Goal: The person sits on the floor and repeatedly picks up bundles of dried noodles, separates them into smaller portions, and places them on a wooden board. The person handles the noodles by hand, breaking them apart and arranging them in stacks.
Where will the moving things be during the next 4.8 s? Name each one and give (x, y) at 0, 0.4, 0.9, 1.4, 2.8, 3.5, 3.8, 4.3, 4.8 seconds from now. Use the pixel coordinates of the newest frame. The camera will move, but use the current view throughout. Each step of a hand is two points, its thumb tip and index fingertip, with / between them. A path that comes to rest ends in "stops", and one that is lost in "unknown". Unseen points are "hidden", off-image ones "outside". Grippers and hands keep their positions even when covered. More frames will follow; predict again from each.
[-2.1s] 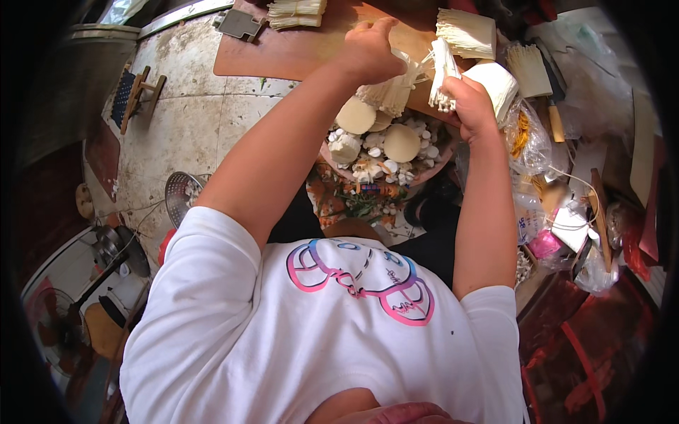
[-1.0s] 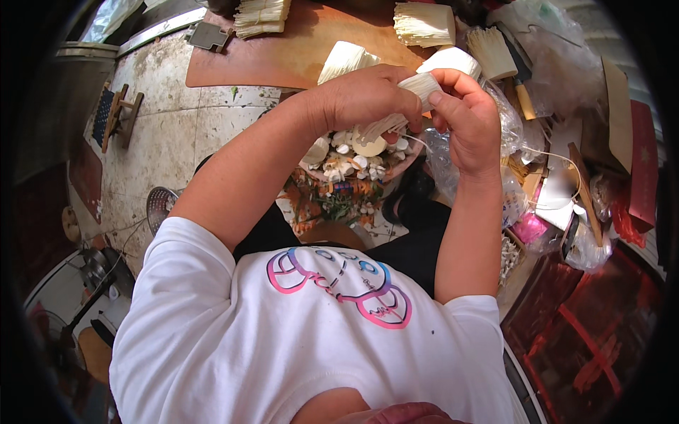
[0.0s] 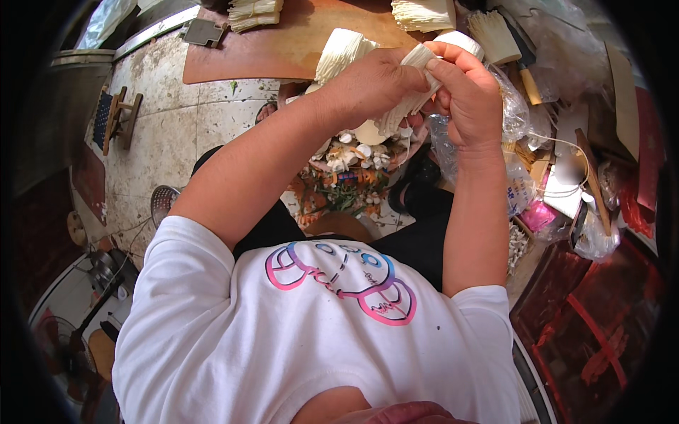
small bundle of white enoki strands: (408, 87) (379, 42) (371, 43) (402, 76) (421, 84) (404, 100) (397, 108) (400, 122) (409, 102)
left hand: (428, 79)/(434, 82) (384, 25)/(399, 29) (381, 25)/(388, 26) (430, 77)/(432, 73) (414, 88)/(410, 72) (426, 96)/(419, 79) (421, 121)/(430, 113) (436, 138)/(431, 137) (424, 135)/(420, 113)
right hand: (436, 64)/(428, 52) (416, 82)/(418, 60) (412, 95)/(409, 88) (413, 85)/(421, 65) (431, 67)/(427, 62) (428, 74)/(421, 58) (433, 93)/(424, 70) (434, 110)/(420, 78) (423, 102)/(417, 78)

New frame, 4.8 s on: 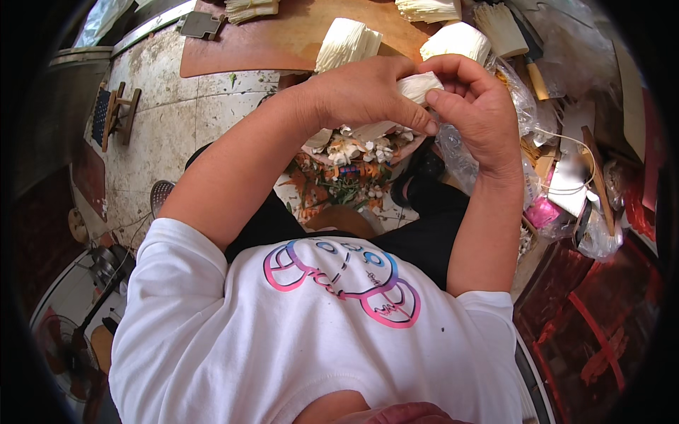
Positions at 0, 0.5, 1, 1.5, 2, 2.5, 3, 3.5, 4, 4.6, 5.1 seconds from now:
small bundle of white enoki strands: (414, 93) (411, 98) (412, 97) (412, 91) (407, 78) (383, 42) (393, 48) (397, 57) (393, 60) (371, 33) (369, 41)
yellow rubber band: hidden hidden hidden hidden hidden hidden hidden (416, 91) (433, 81) (401, 75) (420, 51)
left hand: (430, 129)/(425, 106) (438, 124)/(434, 124) (434, 128)/(432, 130) (431, 120)/(432, 109) (430, 95)/(427, 100) (408, 38)/(396, 56) (415, 49)/(409, 62) (417, 59)/(414, 72) (413, 60)/(418, 73) (397, 40)/(396, 41) (396, 55)/(393, 51)
right hand: (429, 94)/(422, 69) (430, 95)/(422, 70) (430, 91)/(418, 72) (427, 88)/(419, 72) (450, 60)/(437, 46) (421, 64)/(417, 63) (422, 69)/(419, 65) (423, 80)/(426, 80) (456, 67)/(445, 67) (414, 80)/(384, 69) (417, 58)/(410, 35)

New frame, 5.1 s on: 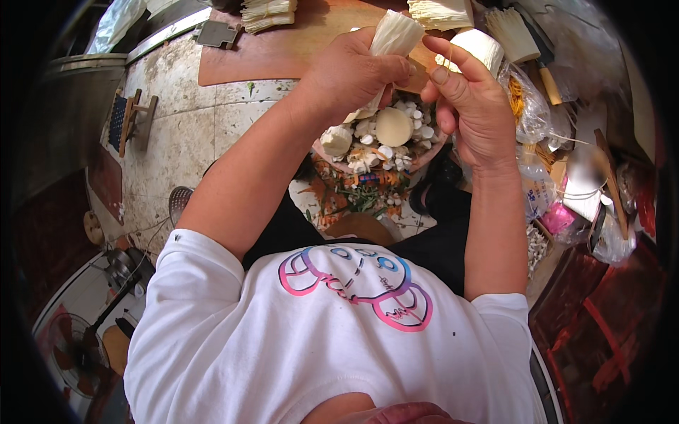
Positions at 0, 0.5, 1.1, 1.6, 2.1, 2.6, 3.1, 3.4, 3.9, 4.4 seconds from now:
small bundle of white enoki strands: (388, 53) (411, 94) (420, 107) (372, 74) (263, 37) (271, 27) (270, 26) (267, 29) (261, 35) (261, 35)
yellow rubber band: (437, 61) (425, 88) (411, 105) (368, 68) hidden hidden hidden hidden hidden hidden
left hand: (414, 66)/(410, 62) (404, 121)/(404, 100) (417, 142)/(416, 90) (384, 95)/(379, 60) (262, 40)/(266, 29) (264, 32)/(268, 25) (265, 35)/(268, 26) (298, 22)/(291, 17) (356, 60)/(349, 53) (370, 69)/(364, 64)
right hand: (435, 70)/(427, 45) (412, 104)/(413, 80) (415, 121)/(410, 98) (430, 91)/(430, 56) (387, 128)/(385, 102) (383, 137)/(380, 112) (387, 134)/(385, 114) (394, 123)/(394, 106) (381, 72)/(394, 72) (374, 73)/(397, 80)

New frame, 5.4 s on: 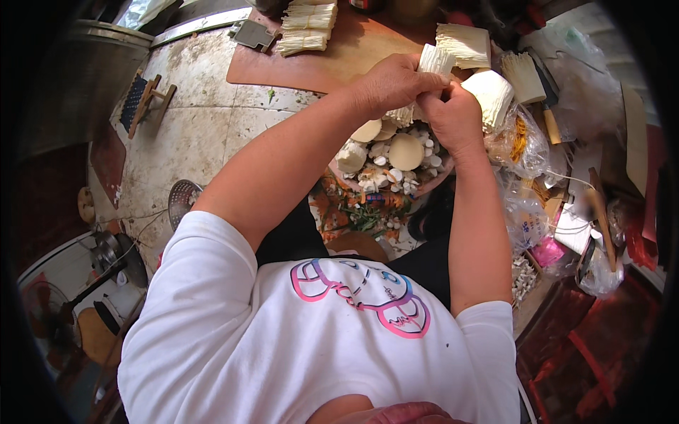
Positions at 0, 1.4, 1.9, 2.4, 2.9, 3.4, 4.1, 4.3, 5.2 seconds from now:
small bundle of white enoki strands: (433, 72) (367, 56) (385, 72) (399, 90) (399, 95) (404, 97) (402, 90) (410, 98) (418, 111)
left hand: (447, 78)/(441, 79) (345, 41)/(386, 30) (367, 57)/(409, 43) (395, 77)/(430, 85) (396, 84)/(429, 90) (404, 96)/(435, 92) (402, 96)/(424, 68) (411, 106)/(431, 72) (421, 115)/(432, 104)
right hand: (418, 87)/(426, 94) (400, 115)/(382, 115) (436, 86)/(416, 79) (430, 99)/(419, 86) (432, 100)/(425, 94) (438, 96)/(431, 91) (450, 89)/(443, 87) (442, 94)/(436, 93) (438, 104)/(432, 91)

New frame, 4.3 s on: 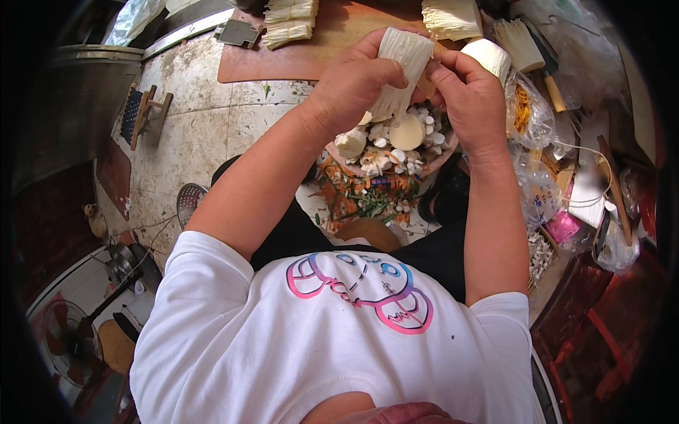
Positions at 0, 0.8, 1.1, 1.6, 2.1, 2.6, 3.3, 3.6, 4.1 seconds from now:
small bundle of white enoki strands: (399, 72) (409, 85) (419, 72) (411, 89) (402, 108) (416, 78) (411, 104) (418, 102) (408, 98)
left hand: (400, 80)/(417, 43) (412, 88)/(424, 77) (414, 81)/(418, 75) (421, 91)/(421, 76) (433, 108)/(434, 113) (422, 94)/(421, 83) (434, 127)/(432, 116) (441, 122)/(439, 118) (435, 114)/(429, 115)
right hand: (431, 65)/(426, 64) (429, 75)/(421, 64) (429, 70)/(424, 61) (436, 64)/(435, 64) (428, 76)/(425, 71) (430, 72)/(426, 51) (421, 100)/(421, 81) (429, 97)/(426, 83) (430, 80)/(426, 61)

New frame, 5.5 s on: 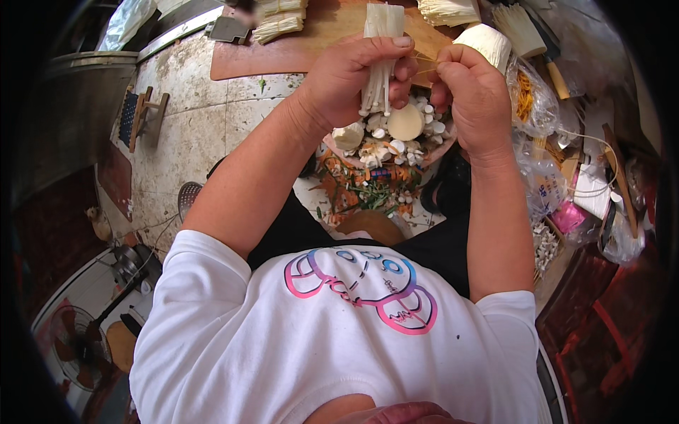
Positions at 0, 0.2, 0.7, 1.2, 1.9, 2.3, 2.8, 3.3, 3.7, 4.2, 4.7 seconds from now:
small bundle of white enoki strands: (380, 58) (380, 59) (373, 49) (402, 83) (408, 92) (317, 43) (282, 41) (284, 35) (281, 38) stops
yellow rubber band: (426, 65) (432, 67) (423, 57) (413, 76) (403, 91) hidden hidden hidden hidden hidden hidden
left hand: (402, 40)/(409, 58) (405, 43)/(405, 58) (402, 43)/(404, 46) (402, 115)/(404, 104) (410, 131)/(412, 81) (328, 57)/(322, 36) (273, 39)/(277, 31) (279, 35)/(282, 32) (298, 29)/(290, 21) (386, 59)/(359, 35) (371, 56)/(363, 42)
right hand: (442, 62)/(432, 70) (470, 54)/(453, 51) (424, 64)/(397, 52) (400, 91)/(399, 66) (405, 102)/(399, 78) (409, 82)/(416, 56) (387, 118)/(390, 92) (381, 128)/(380, 107) (391, 123)/(391, 104) (412, 85)/(422, 77) (387, 68)/(402, 77)

